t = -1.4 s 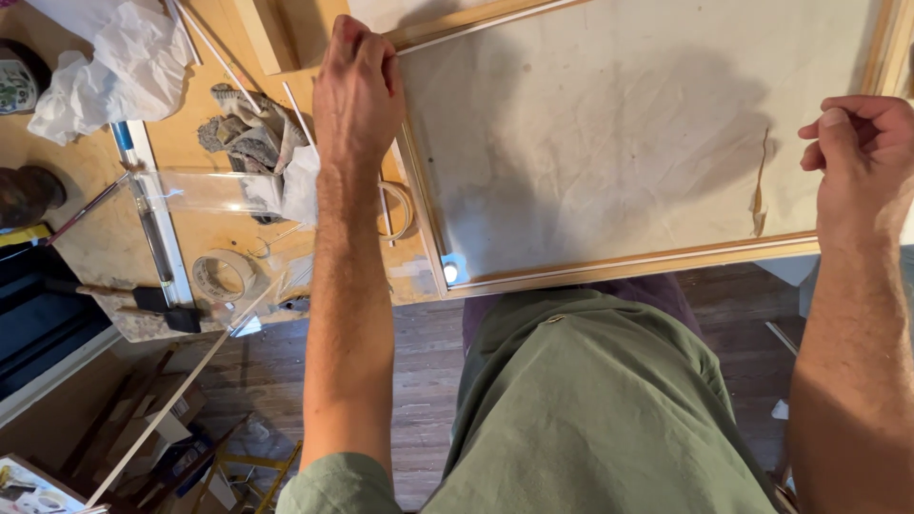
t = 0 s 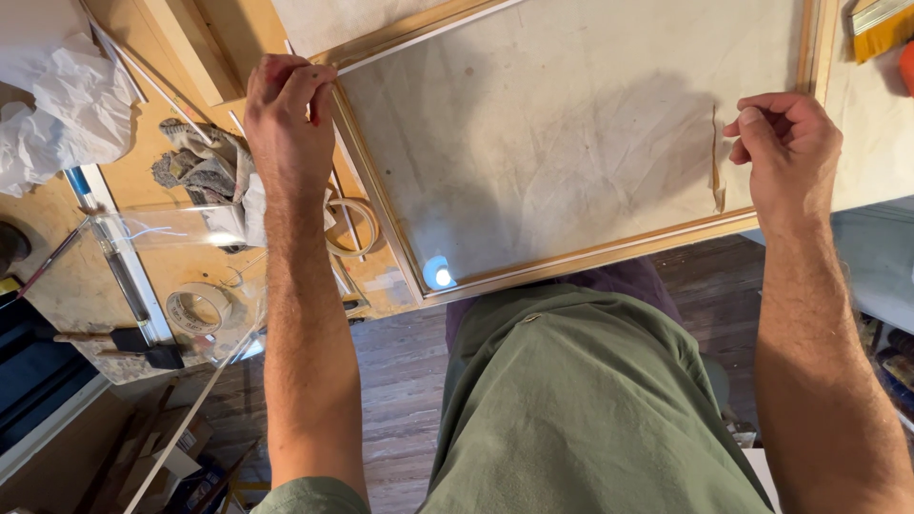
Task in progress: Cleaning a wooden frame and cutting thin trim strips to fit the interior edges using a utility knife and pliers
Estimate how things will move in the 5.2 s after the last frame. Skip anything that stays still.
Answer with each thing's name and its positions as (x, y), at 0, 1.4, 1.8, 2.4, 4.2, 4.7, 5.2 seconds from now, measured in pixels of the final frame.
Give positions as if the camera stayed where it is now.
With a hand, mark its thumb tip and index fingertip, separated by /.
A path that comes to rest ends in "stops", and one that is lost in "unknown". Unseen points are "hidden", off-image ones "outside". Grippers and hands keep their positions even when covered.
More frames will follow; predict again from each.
white trim strip: (478, 16) (544, 98) (672, 245) (644, 332) (515, 316) (508, 287) (537, 280)
left hand: (319, 77)/(329, 74) (369, 194)/(385, 188) (548, 296)/(548, 293) (572, 351)/(579, 326) (255, 359)/(232, 354) (240, 346)/(235, 351) (409, 286)/(405, 285)
right hand: (752, 111)/(743, 108) (690, 53)/(633, 60) (782, 174)/(767, 158) (696, 340)/(686, 364) (873, 335)/(868, 334) unknown

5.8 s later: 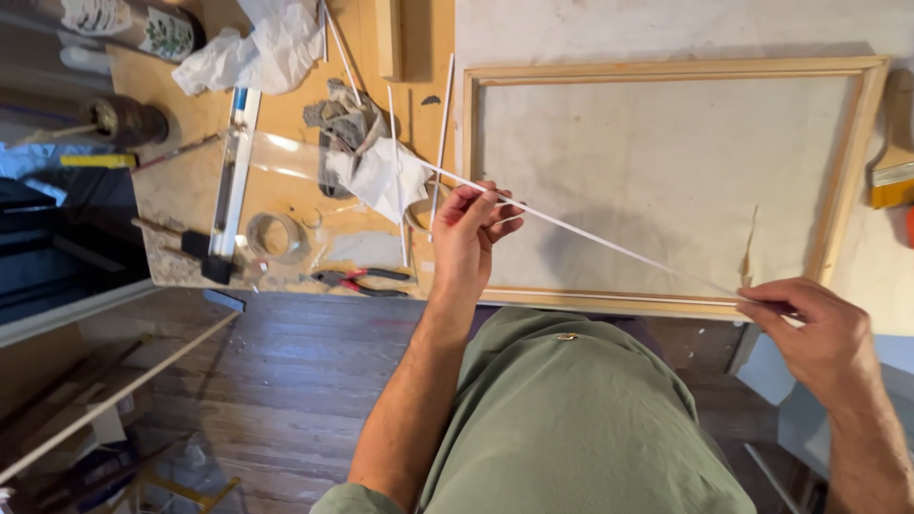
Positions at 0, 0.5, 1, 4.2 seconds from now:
white trim strip: (571, 228) (620, 156) (658, 100) (704, 69)
left hand: (493, 192)/(493, 194) (452, 108)/(454, 101) (489, 87)/(491, 69) (638, 66)/(657, 63)

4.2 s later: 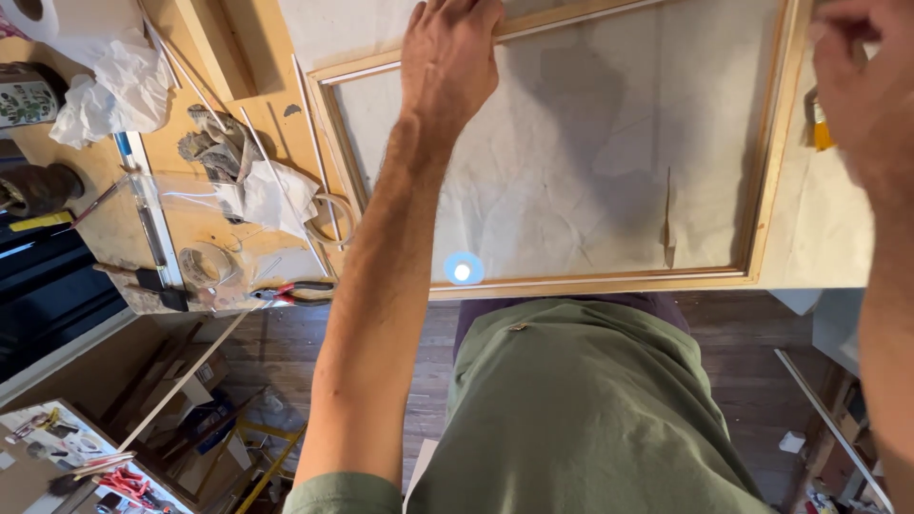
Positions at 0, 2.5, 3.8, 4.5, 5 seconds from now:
white trim strip: (550, 26) (392, 357) (694, 316) (743, 315) (746, 324)
left hand: (472, 39)/(489, 33) (486, 305)/(506, 277) (831, 287)/(903, 270) (863, 282)/outside (867, 284)/outside
right hand: (822, 21)/(824, 11) outside/(595, 10) outside outside (913, 344)/outside

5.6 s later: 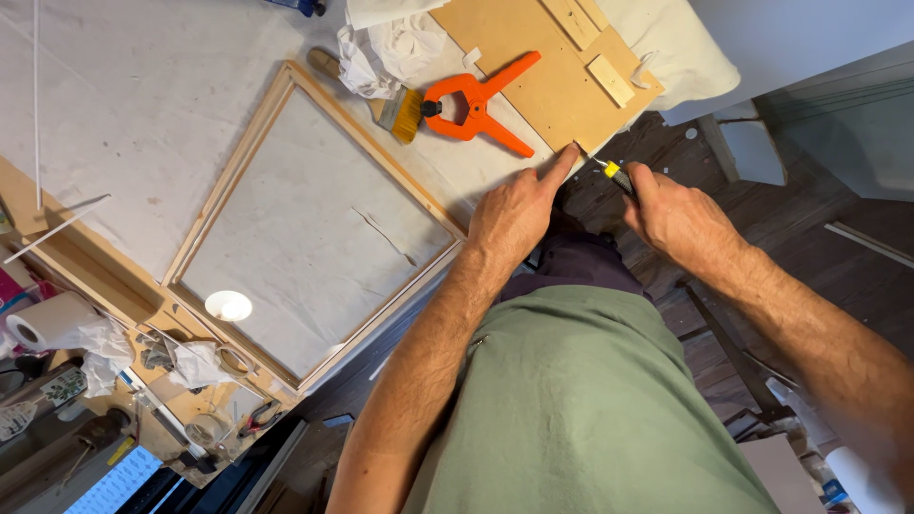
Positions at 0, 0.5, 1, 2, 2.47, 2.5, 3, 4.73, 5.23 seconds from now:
white trim strip: (468, 276) (465, 281) (352, 353) (353, 145) (232, 202) (222, 205) (87, 240) (95, 265) (95, 265)
wooden frame: (307, 236) (307, 236) (307, 236) (307, 236) (307, 236) (307, 236) (307, 236) (307, 236) (283, 250)
yellow and black utility knife: (617, 174) (629, 177) (557, 102) stops
left hand: (537, 193)/(573, 151) (534, 195)/(568, 153) (473, 259)/(478, 257) (168, 322)/(142, 314) (156, 293)/(154, 286) (154, 294)/(152, 286) (150, 290)/(146, 282) (166, 324)/(157, 315) (159, 303)/(151, 288)
right hand: (626, 203)/(630, 176) (635, 203)/(643, 172) (516, 222)/(490, 203) (429, 67)/(420, 64) (359, 77)/(359, 72) (347, 82)/(343, 78) (311, 67)/(310, 57) (431, 72)/(449, 79) (369, 167)/(354, 148)

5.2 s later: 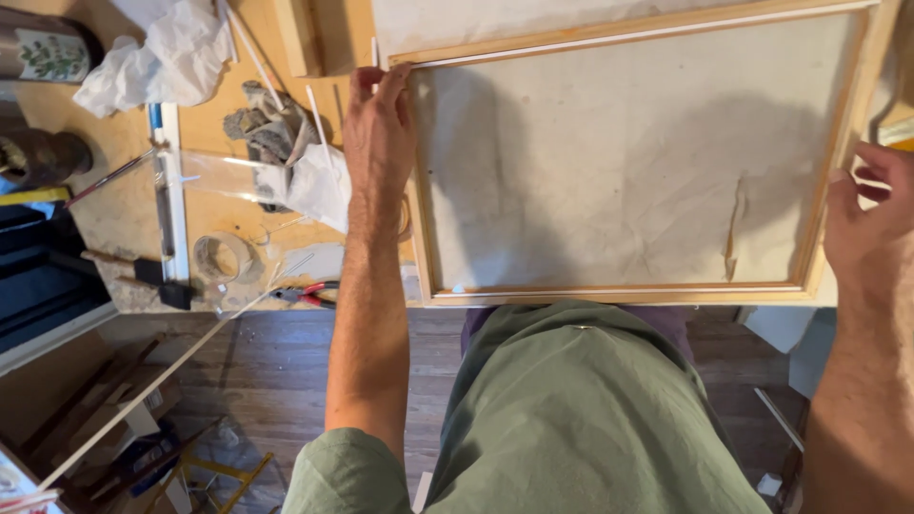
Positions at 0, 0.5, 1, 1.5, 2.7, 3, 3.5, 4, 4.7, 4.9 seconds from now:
wooden frame: (628, 164) (615, 160) (610, 164) (607, 158) (624, 139) stops
left hand: (399, 92)/(405, 65) (401, 98)/(406, 66) (390, 122)/(385, 98) (400, 141)/(400, 123) (555, 257)/(558, 249) (590, 285)/(589, 275) (587, 278)/(580, 270) (499, 296)/(498, 292) (429, 276)/(428, 270) (459, 284)/(458, 283)
right hand: (846, 172)/(862, 145) (833, 162)/(862, 134) (822, 225)/(846, 198) (820, 242)/(831, 219) (873, 285)/(878, 270) (823, 290)/(828, 274) (807, 280)/(813, 265) (817, 268)/(823, 262) (769, 262)/(776, 259) (722, 283)/(730, 273)

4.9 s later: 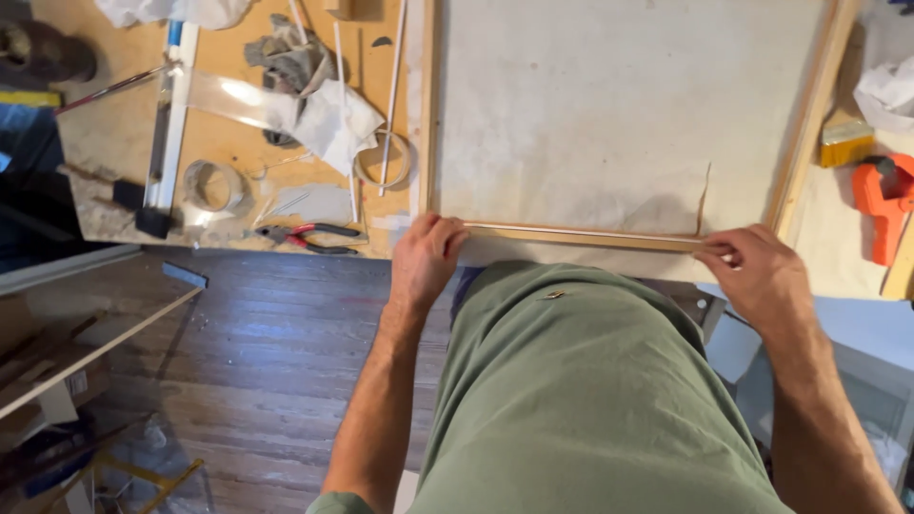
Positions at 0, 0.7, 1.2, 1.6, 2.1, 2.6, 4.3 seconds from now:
left hand: (461, 229)/(460, 230) (525, 239)/(515, 230) (472, 233)/(460, 221) (440, 231)/(430, 224) (514, 239)/(503, 229) (565, 244)/(559, 240) (284, 247)/(271, 239)
right hand: (700, 252)/(707, 242) (636, 243)/(641, 240) (691, 250)/(696, 241) (762, 260)/(775, 249) (687, 250)/(697, 240) (614, 247)/(617, 239) unknown

